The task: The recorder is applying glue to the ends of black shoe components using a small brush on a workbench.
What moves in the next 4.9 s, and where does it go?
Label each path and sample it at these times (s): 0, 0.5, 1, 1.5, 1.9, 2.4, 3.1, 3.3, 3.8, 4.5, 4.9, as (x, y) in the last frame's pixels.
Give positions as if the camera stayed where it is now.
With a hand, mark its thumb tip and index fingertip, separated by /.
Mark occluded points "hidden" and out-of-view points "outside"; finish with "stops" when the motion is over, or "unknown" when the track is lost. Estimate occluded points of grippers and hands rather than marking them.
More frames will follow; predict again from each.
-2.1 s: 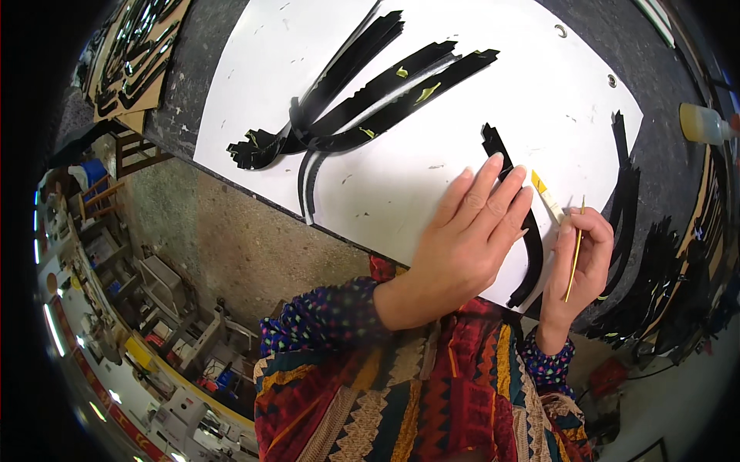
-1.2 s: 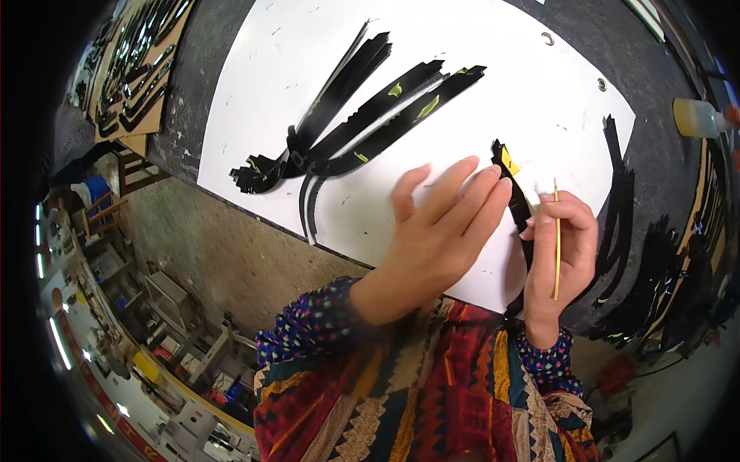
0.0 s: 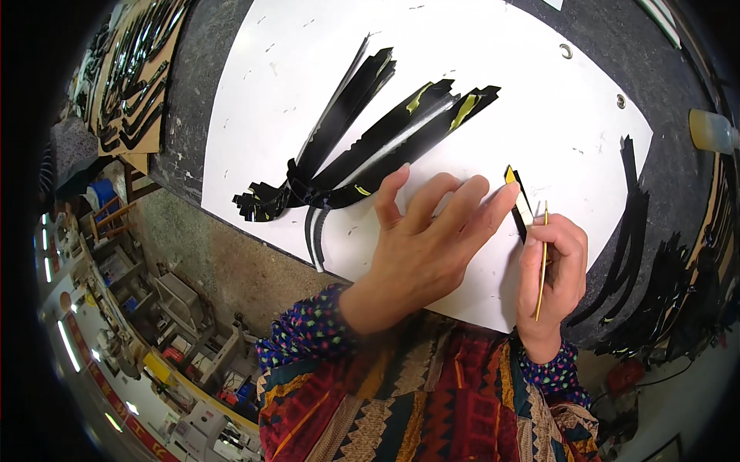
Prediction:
thin gold pen-like applicator: (543, 265) (542, 264) (543, 264) (545, 270) (546, 273) (541, 275) (541, 278) (541, 277) (541, 273) (588, 228) (578, 224)
left hand: (450, 218)/(502, 193) (454, 217)/(505, 192) (455, 215)/(501, 191) (460, 226)/(507, 200) (459, 228)/(507, 203) (454, 230)/(506, 209) (452, 237)/(504, 212) (454, 236)/(504, 210) (456, 233)/(502, 206) (478, 226)/(512, 205) (483, 227)/(507, 212)

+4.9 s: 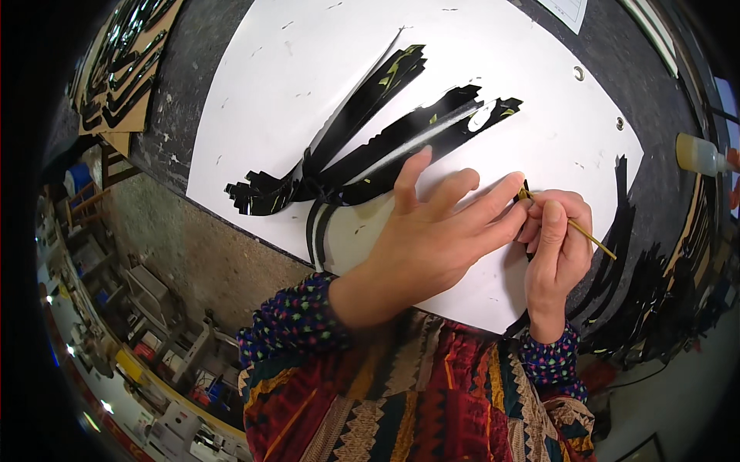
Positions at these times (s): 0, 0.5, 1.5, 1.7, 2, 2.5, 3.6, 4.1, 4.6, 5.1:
thin gold pen-like applicator: (572, 224) (573, 220) (576, 216) (557, 232) (545, 244) (530, 247) (548, 250) stops
small white template with yellow tip: (525, 204) (524, 204) (520, 201) (521, 199) (535, 202) (572, 191) stops
left hand: (481, 224)/(505, 210) (481, 224)/(504, 211) (478, 218)/(505, 203) (468, 215)/(509, 198) (455, 205)/(509, 187) (483, 183)/(495, 159) (529, 174)/(525, 144) (528, 174)/(525, 151) stops
right hand: (551, 204)/(532, 199) (549, 201)/(531, 199) (550, 200)/(535, 199) (534, 215)/(542, 201) (528, 218)/(541, 207) (511, 226)/(529, 213) (524, 226)/(540, 218) stops

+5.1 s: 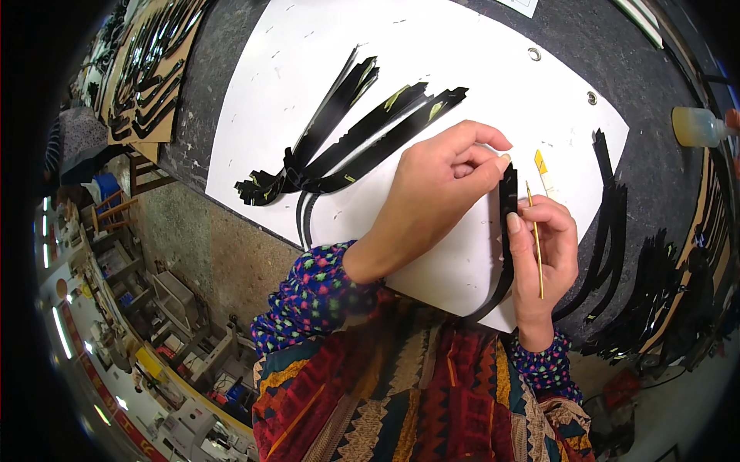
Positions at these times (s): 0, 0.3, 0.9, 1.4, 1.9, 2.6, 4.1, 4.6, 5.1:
thin gold pen-like applicator: (536, 240) (537, 238) (536, 237) (526, 234) (527, 234) (535, 238) (544, 249) (569, 234) (560, 263)
small white template with yellow tip: (545, 176) (545, 176) (545, 176) (545, 176) (545, 176) (545, 176) (545, 176) (544, 181) (526, 202)
black glossy shoe strip: (508, 237) (507, 237) (507, 238) (502, 237) (501, 240) (509, 241) (518, 247) stops
left hand: (501, 168)/(503, 150) (502, 165)/(503, 149) (486, 177)/(510, 151) (457, 209)/(503, 176) (461, 193)/(494, 145) (472, 231)/(479, 224) (474, 239)/(495, 228) (473, 240)/(492, 227) (472, 239)/(489, 223)
right hand: (511, 220)/(525, 206) (511, 220)/(525, 206) (510, 218)/(523, 203) (506, 218)/(516, 200) (503, 218)/(516, 201) (507, 227)/(524, 203) (529, 224)/(541, 206) (556, 211)/(567, 205) (541, 239)/(551, 231)

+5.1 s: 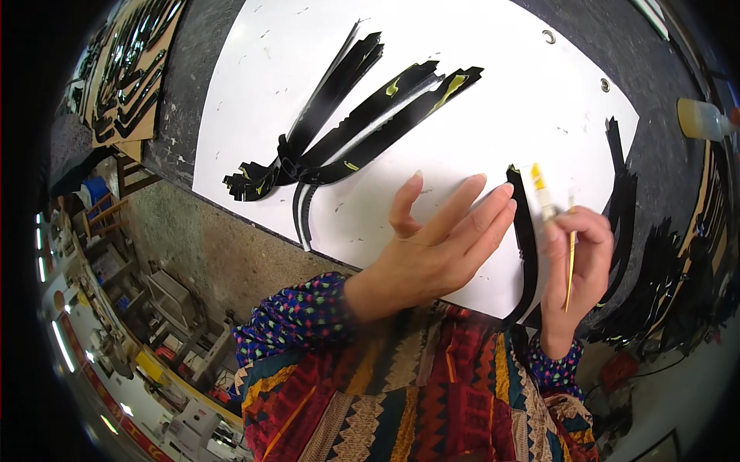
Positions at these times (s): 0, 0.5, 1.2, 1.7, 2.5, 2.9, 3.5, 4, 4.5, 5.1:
thin gold pen-like applicator: (571, 254) (546, 256) hidden hidden (540, 258) stops
small white template with yellow tip: (542, 192) (522, 199) hidden hidden (525, 198) stops
right hand: (550, 228)/(562, 220) (531, 233)/(538, 224) unknown

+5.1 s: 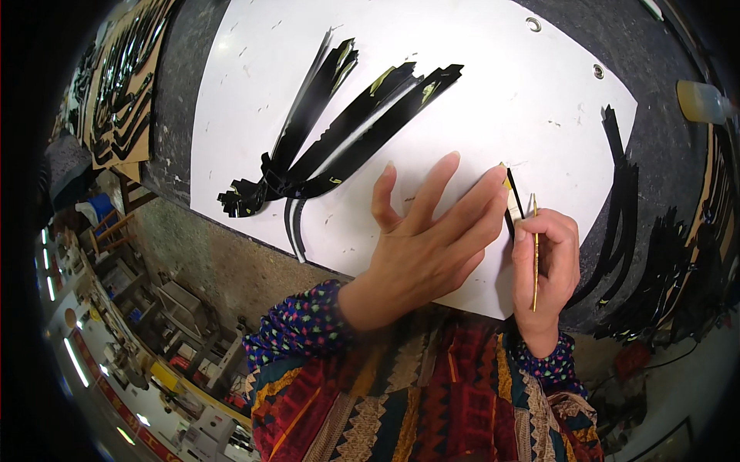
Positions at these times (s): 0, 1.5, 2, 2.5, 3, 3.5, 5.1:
thin gold pen-like applicator: (535, 254) (563, 214) (565, 208) (563, 207) (538, 238) (552, 230) (548, 184)
small white template with yellow tip: (512, 198) (517, 193) (518, 191) (517, 191) (515, 189) (540, 177) (534, 141)
left hand: (461, 231)/(493, 199) (477, 229)/(496, 210) (480, 228)/(493, 213) (479, 228)/(494, 210) (468, 225)/(495, 197) (465, 219)/(492, 195) (482, 203)/(503, 189)
right hand: (521, 231)/(526, 220) (544, 196)/(523, 190) (547, 191)/(525, 188) (547, 192)/(523, 191) (518, 213)/(531, 202) (542, 204)/(550, 196) (543, 165)/(547, 156)

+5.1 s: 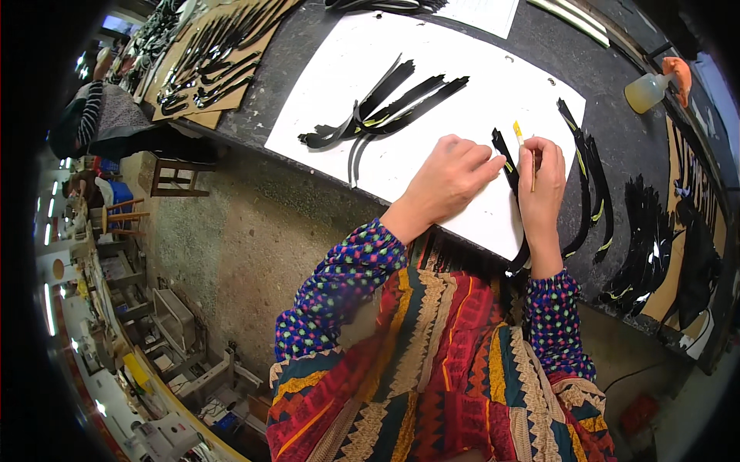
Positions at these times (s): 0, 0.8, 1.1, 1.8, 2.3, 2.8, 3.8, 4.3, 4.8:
thin gold pen-like applicator: (533, 165) (597, 190) (612, 181) (572, 190) (562, 191) (540, 193) (538, 194) (539, 193) hidden
small white template with yellow tip: (519, 135) (593, 146) (604, 155) (551, 154) (538, 159) (518, 162) (518, 163) (519, 163) hidden
black glossy shoe strip: (515, 185) (532, 193) (579, 190) hidden hidden hidden hidden hidden hidden
black glossy shoe strip: (387, 111) (387, 111) (387, 111) (475, 156) (508, 179) (505, 170) (505, 169) (504, 169) hidden
black glossy shoe strip: hidden hidden hidden (473, 159) (487, 195) (442, 172) (442, 164) stops
left hand: (486, 177)/(499, 162) (517, 182)/(525, 175) (564, 175)/(570, 166) (477, 177)/(475, 175) (503, 196)/(512, 166) (449, 179)/(473, 150) (469, 165)/(485, 130) (457, 149)/(471, 115) (468, 160)/(491, 131)
right hand: (527, 151)/(529, 145) (584, 163)/(590, 158) (598, 177)/(606, 171) (552, 171)/(555, 165) (547, 177)/(549, 166) (527, 182)/(528, 170) stops

